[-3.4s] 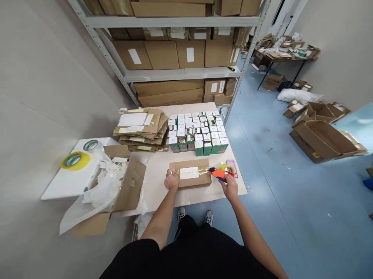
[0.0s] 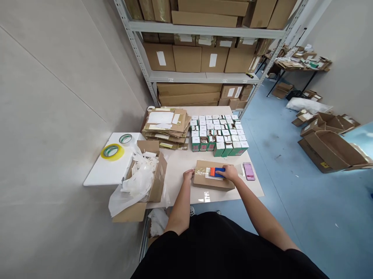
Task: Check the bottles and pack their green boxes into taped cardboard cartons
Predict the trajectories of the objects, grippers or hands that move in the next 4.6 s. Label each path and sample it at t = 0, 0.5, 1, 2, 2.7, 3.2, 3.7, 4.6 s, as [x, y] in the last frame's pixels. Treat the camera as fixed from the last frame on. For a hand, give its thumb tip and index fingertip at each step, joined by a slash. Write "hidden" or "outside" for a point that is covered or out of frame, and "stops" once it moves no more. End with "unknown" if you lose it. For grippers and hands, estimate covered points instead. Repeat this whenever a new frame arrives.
small taped cardboard carton: [212, 176] [214, 175] [215, 175] [213, 174] [193, 170] [188, 172] [219, 177] [220, 172]
orange and blue tape dispenser: [217, 172] [216, 172] [231, 173] [246, 178] [208, 168] [188, 165] [219, 171] [250, 172]
left hand: [195, 169]/[194, 170] [196, 168]/[196, 169] [198, 168]/[196, 168] [197, 167]/[195, 167] [180, 162]/[179, 160] [180, 160]/[179, 156] [207, 165]/[204, 161] [208, 165]/[206, 161]
right hand: [216, 171]/[222, 172] [217, 170]/[222, 171] [229, 171]/[236, 172] [245, 176]/[252, 179] [207, 163]/[215, 168] [187, 162]/[195, 163] [216, 167]/[224, 168] [249, 171]/[258, 173]

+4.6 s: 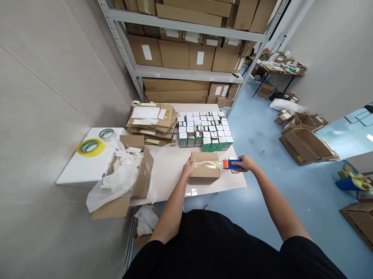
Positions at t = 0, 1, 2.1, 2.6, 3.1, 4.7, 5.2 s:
small taped cardboard carton: [205, 166] [181, 170] [201, 173] [201, 171] [197, 171] [195, 164] [195, 164]
orange and blue tape dispenser: [233, 164] [181, 163] [209, 168] [230, 170] [228, 173] [210, 158] [223, 159]
left hand: [194, 159]/[192, 156] [169, 158]/[164, 155] [187, 165]/[185, 162] [187, 165]/[184, 162] [181, 164]/[177, 161] [183, 157]/[181, 155] [184, 157]/[181, 155]
right hand: [232, 163]/[240, 165] [181, 161]/[188, 163] [210, 168]/[217, 170] [229, 171]/[236, 172] [228, 173]/[235, 176] [210, 157]/[218, 158] [224, 158]/[231, 159]

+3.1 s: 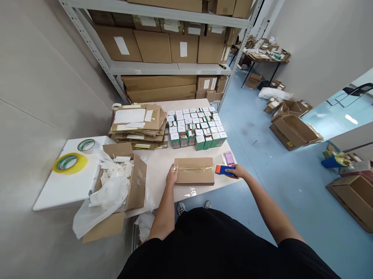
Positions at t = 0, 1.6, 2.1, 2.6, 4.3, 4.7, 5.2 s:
small taped cardboard carton: [194, 171] [191, 165] [191, 165] [189, 166] [187, 168] [187, 176] [189, 169]
orange and blue tape dispenser: [225, 170] [206, 157] [219, 157] [211, 172] [221, 167] stops
left hand: [177, 167]/[172, 164] [178, 160]/[175, 158] [178, 160]/[175, 158] [177, 160]/[175, 158] [179, 177]/[165, 159] [186, 183]/[179, 166] unknown
right hand: [226, 170]/[232, 173] [206, 157]/[213, 157] [220, 156]/[227, 156] [213, 170]/[217, 171] [202, 159]/[201, 158] [195, 159]/[196, 153] [204, 156]/[206, 148]

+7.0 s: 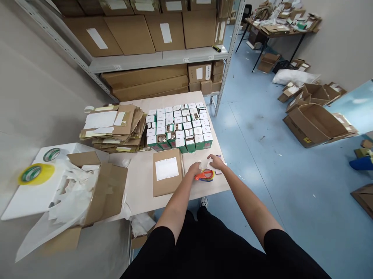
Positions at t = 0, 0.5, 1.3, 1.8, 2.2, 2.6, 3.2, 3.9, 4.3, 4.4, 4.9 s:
white adhesive label: [205, 164] [205, 164] [205, 160] [200, 159] [173, 153] [170, 158] [171, 161] [181, 167] [176, 171] [174, 172] [147, 189]
left hand: [203, 171]/[201, 162] [204, 169]/[202, 162] [206, 156]/[205, 158] [200, 152]/[201, 151] [175, 164]/[173, 163] [174, 169]/[172, 166] [174, 171]/[166, 163] [166, 173]/[178, 169] [166, 175]/[169, 179] [159, 176]/[163, 178] [141, 195]/[148, 191]
right hand: [212, 164]/[208, 159] [214, 163]/[209, 156] [211, 155]/[211, 155] [202, 152]/[204, 153] [190, 153]/[189, 151] [183, 171]/[184, 169] [182, 173]/[184, 173] [183, 175]/[184, 176] [188, 174]/[189, 176] [191, 171]/[192, 173] [158, 186]/[162, 183]

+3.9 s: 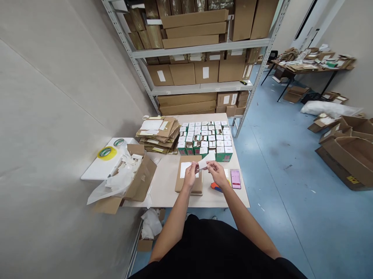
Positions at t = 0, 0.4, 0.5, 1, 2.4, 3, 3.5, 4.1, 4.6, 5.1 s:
white adhesive label: [206, 161] [201, 165] [199, 165] [178, 172] outside [101, 224] [179, 165] [191, 170] [196, 180] [196, 180]
label backing paper: hidden hidden hidden [185, 171] [117, 242] hidden hidden hidden hidden hidden
left hand: [195, 161]/[203, 164] [194, 164]/[194, 169] [188, 164]/[190, 168] [175, 173]/[179, 174] outside [89, 229]/[97, 226] [185, 182]/[180, 176] [186, 179]/[185, 180] [192, 187]/[192, 188] [193, 188]/[193, 188]
right hand: [207, 166]/[207, 168] [211, 168]/[211, 170] [213, 166]/[213, 169] [187, 171]/[188, 172] [115, 238]/[117, 240] [108, 218]/[113, 220] [179, 172]/[181, 177] [192, 178]/[194, 181] [199, 187]/[203, 184] [199, 187]/[203, 185]

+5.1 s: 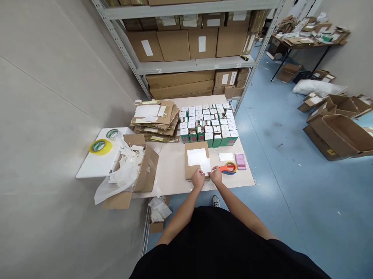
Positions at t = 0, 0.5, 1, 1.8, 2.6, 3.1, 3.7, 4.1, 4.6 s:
small taped cardboard carton: [197, 160] [197, 160] [189, 160] [178, 164] [177, 151] [94, 266] hidden outside outside
white adhesive label: [205, 166] [206, 166] [193, 166] hidden hidden hidden hidden hidden hidden
left hand: [203, 174]/[203, 173] [204, 173]/[205, 166] [192, 170]/[192, 163] [173, 179]/[165, 167] [185, 181]/[163, 166] outside unknown
right hand: [209, 172]/[212, 170] [209, 172]/[215, 169] [195, 173]/[198, 167] [186, 176]/[189, 163] [203, 164]/[194, 146] [164, 243]/[133, 219] outside outside outside

